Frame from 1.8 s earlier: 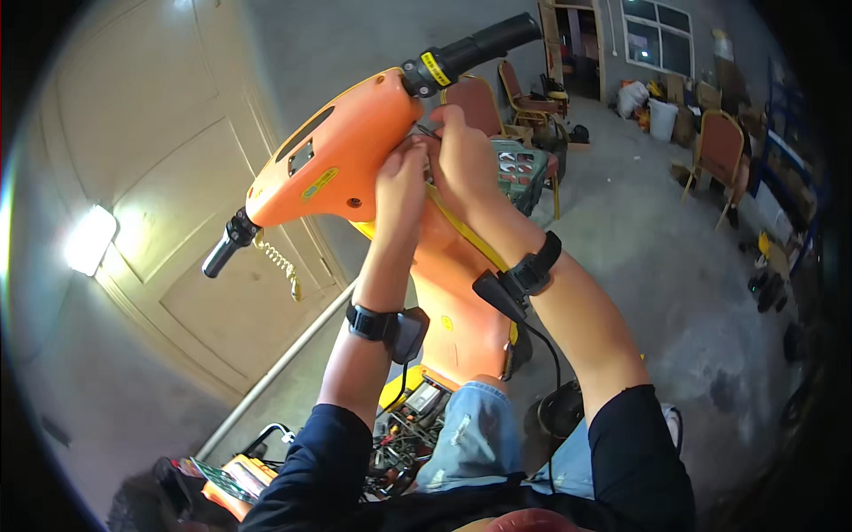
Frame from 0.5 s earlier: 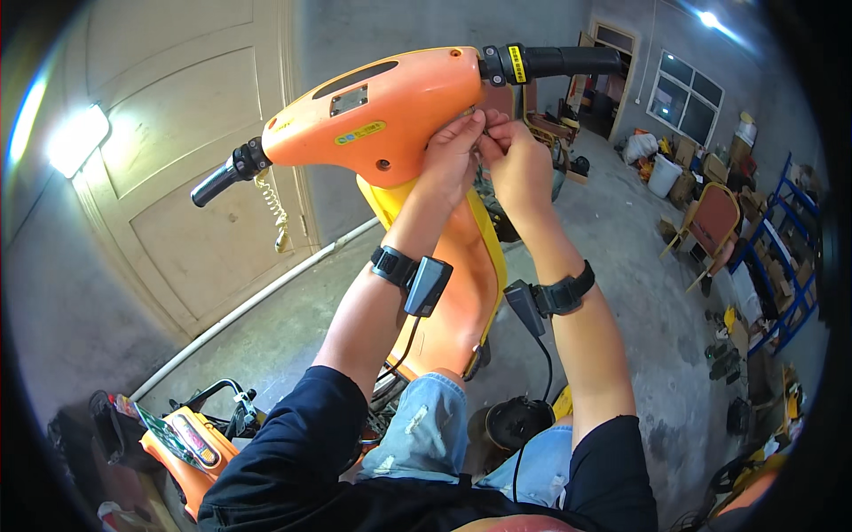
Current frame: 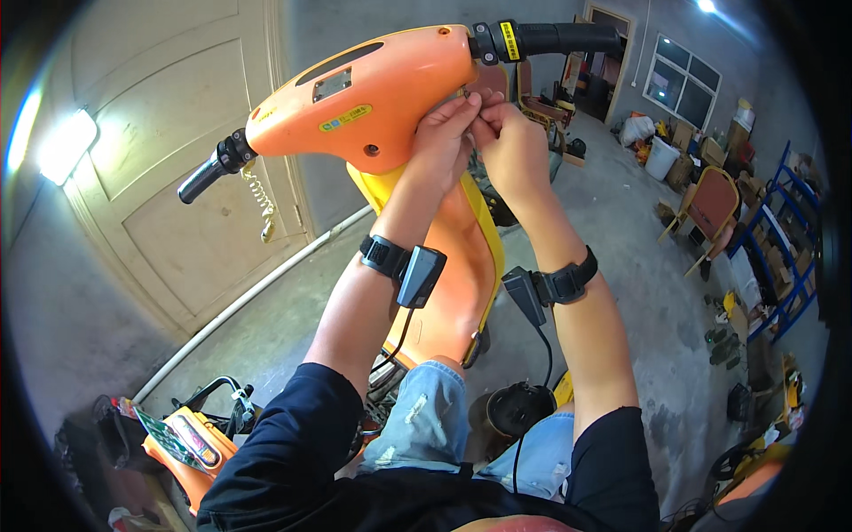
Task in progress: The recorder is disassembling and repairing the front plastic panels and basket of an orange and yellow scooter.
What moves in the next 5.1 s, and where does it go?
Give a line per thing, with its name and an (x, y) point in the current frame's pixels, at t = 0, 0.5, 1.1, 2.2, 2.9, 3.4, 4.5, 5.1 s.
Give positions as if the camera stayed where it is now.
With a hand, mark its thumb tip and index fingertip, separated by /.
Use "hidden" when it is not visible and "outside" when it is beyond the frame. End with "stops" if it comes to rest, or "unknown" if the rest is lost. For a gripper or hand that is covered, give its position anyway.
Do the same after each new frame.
small metal screwdriver bit: (470, 104) (467, 99) (467, 99) (447, 92) (457, 95) (464, 97) (462, 116) hidden
left hand: (470, 96)/(487, 95) (467, 93)/(486, 90) (466, 95)/(480, 95) (438, 91)/(451, 88) (449, 97)/(459, 93) (461, 97)/(472, 92) (451, 91)/(468, 92) (431, 106)/(439, 118)
right hand: (470, 121)/(480, 119) (469, 123)/(478, 126) (468, 124)/(472, 124) (460, 125)/(469, 124) (459, 122)/(467, 116) (464, 121)/(471, 121) (476, 113)/(479, 114) (445, 83)/(445, 90)

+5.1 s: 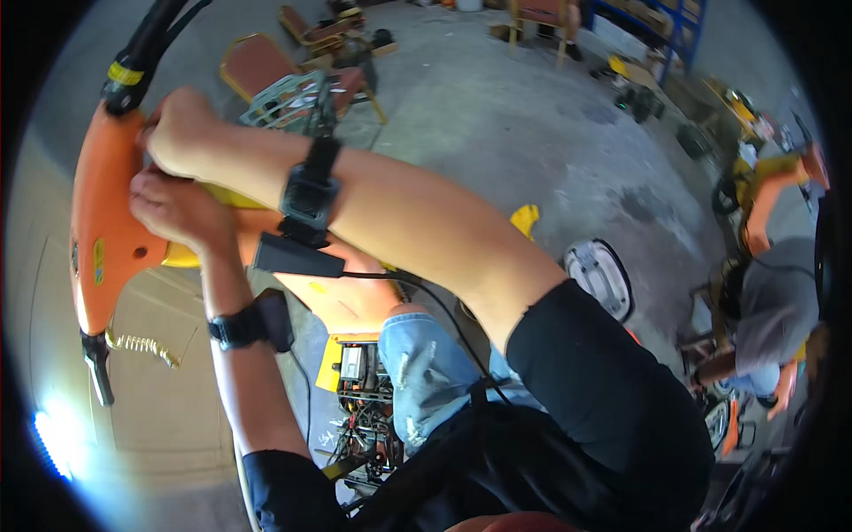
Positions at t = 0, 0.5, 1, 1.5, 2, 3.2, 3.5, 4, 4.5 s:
small metal screwdriver bit: hidden hidden (151, 128) (157, 126) (190, 119) hidden hidden hidden hidden
left hand: (139, 177)/(163, 169) (79, 124)/(93, 132) (76, 114)/(84, 129) (75, 114)/(83, 131) (83, 111)/(88, 124) (84, 111)/(87, 126) (84, 110)/(90, 128) (86, 108)/(89, 123) (78, 108)/(81, 122)
right hand: (148, 136)/(156, 138) (151, 143)/(154, 152) (149, 139)/(154, 147) (147, 141)/(152, 143) (168, 136)/(167, 110) (162, 188)/(155, 132) (180, 190)/(160, 131) (194, 165)/(153, 133) (218, 183)/(203, 164)

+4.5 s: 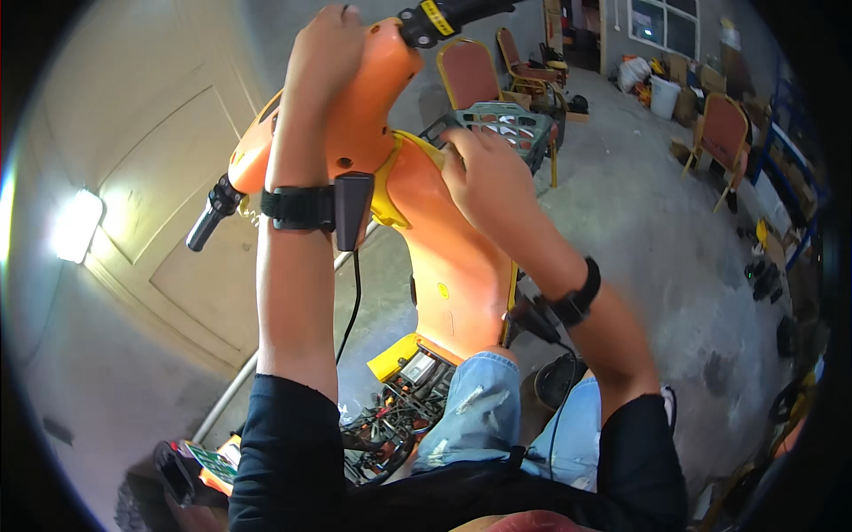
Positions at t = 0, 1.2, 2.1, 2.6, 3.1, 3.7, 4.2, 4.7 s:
left hand: (350, 3)/(339, 17) (587, 318)/(581, 316) (406, 527)/(402, 531) (348, 513)/(346, 510) (383, 488)/(388, 491) (486, 396)/(489, 379) (487, 492)/(490, 500) (504, 524)/(501, 527)
right hand: (451, 159)/(447, 136) (512, 333)/(511, 321) (508, 332)/(504, 329) (500, 351)/(497, 346) (503, 360)/(499, 351) (596, 322)/(593, 314) (648, 342)/(646, 335) (627, 346)/(627, 336)

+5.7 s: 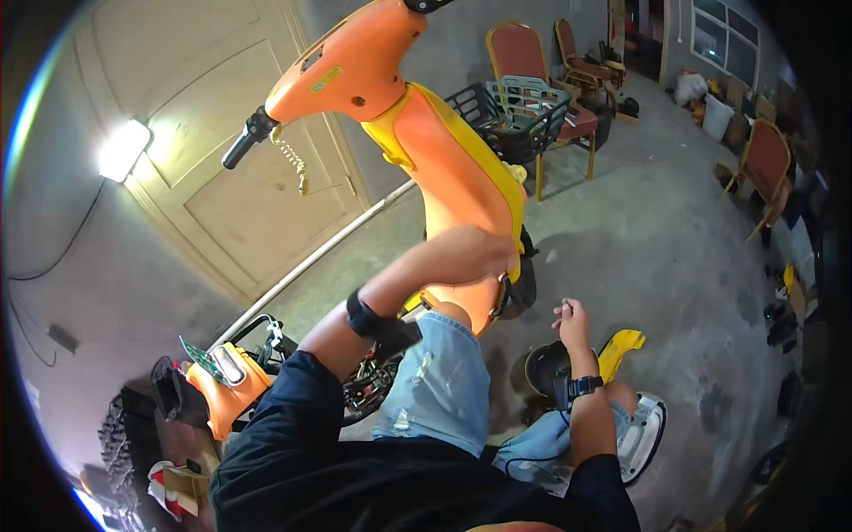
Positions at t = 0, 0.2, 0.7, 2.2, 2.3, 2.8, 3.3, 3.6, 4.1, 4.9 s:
small metal screwdriver bit: (564, 305) (577, 314) hidden (441, 45) (444, 44) (436, 41) (433, 42) (429, 37) (431, 40) (436, 44)
left hand: (504, 272)/(510, 272) (497, 435)/(495, 434) (506, 456)/(506, 452) (403, 1)/outside outside (406, 1)/(407, 1) outside/(403, 1) outside (362, 11)/(362, 17) (432, 40)/(437, 36)
right hand: (567, 301)/(564, 297) (579, 313)/(577, 309) (599, 341)/(597, 336) (438, 51)/(437, 58) (438, 50)/(437, 56) (430, 49)/(432, 52) (427, 45)/(437, 50) (423, 39)/(431, 42) (425, 42)/(438, 40) (446, 55)/(458, 48)

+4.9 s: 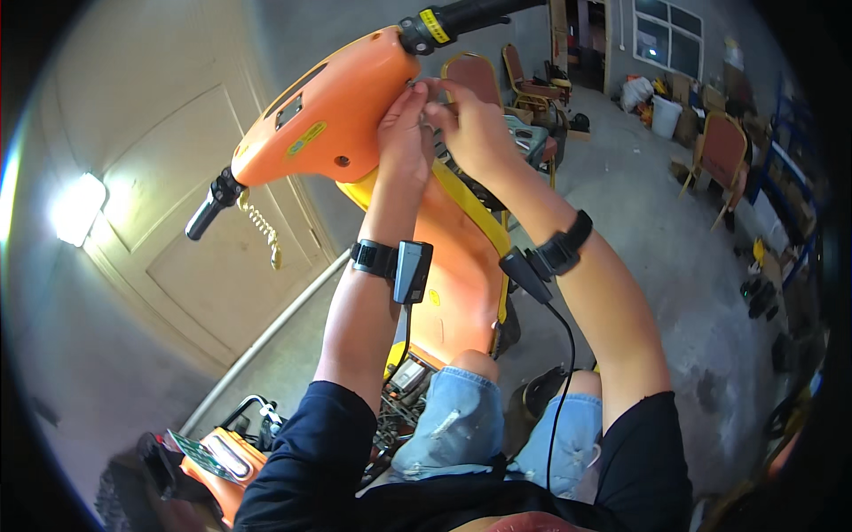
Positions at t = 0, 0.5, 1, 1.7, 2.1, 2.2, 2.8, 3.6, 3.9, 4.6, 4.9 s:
small metal screwdriver bit: (421, 90) (425, 94) (424, 96) (423, 98) hidden hidden hidden (319, 55) (321, 58) (326, 62) (371, 76)
left hand: (418, 86)/(422, 81) (419, 86)/(430, 80) (419, 88)/(431, 86) (411, 86)/(428, 86) (394, 107)/(407, 111) (395, 106)/(402, 109) (341, 52)/(329, 71) (330, 56)/(322, 78) (331, 62)/(323, 77) (335, 62)/(328, 81) (327, 75)/(326, 71)
right hand: (434, 103)/(443, 94) (430, 108)/(437, 105) (427, 113)/(436, 111) (430, 106)/(441, 104) (420, 83)/(422, 78) (421, 86)/(418, 76) (425, 94)/(417, 77) (441, 51)/(409, 49) (465, 66)/(425, 61) (442, 83)/(407, 96) (475, 228)/(468, 233)

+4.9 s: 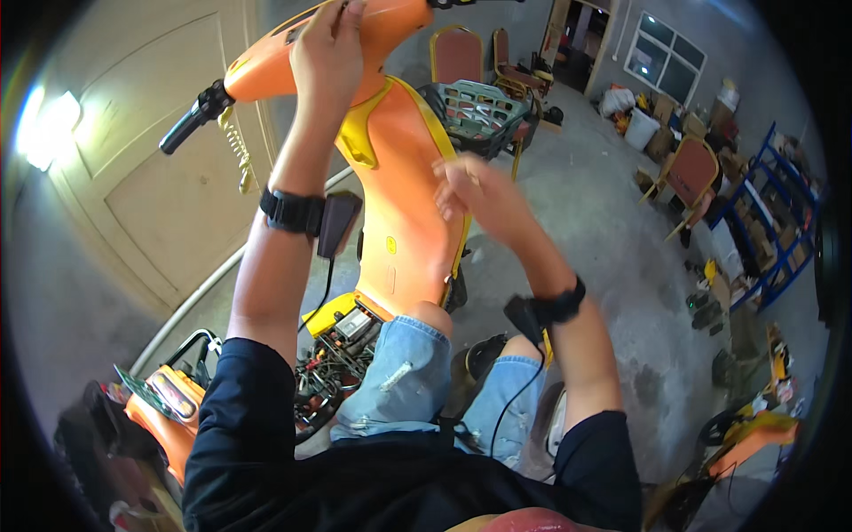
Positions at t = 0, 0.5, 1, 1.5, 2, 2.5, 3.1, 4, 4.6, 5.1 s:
small metal screwdriver bit: (386, 17) (433, 53) (426, 34) (428, 32) (436, 47) (435, 41) (430, 41) stops
left hand: (352, 4)/(350, 1) (443, 47)/(443, 48) (425, 41)/(425, 40) (425, 34)/(439, 32) (428, 33)/(444, 40) (431, 36)/(446, 44) (429, 38)/(444, 43) (432, 36)/(454, 39) stops
right hand: (453, 174)/(444, 179) (473, 316)/(473, 319) (470, 338)/(471, 332) (452, 322)/(452, 317) (451, 65)/(446, 76) (437, 49)/(429, 62) (433, 54)/(426, 62) (434, 60)/(438, 60) stops

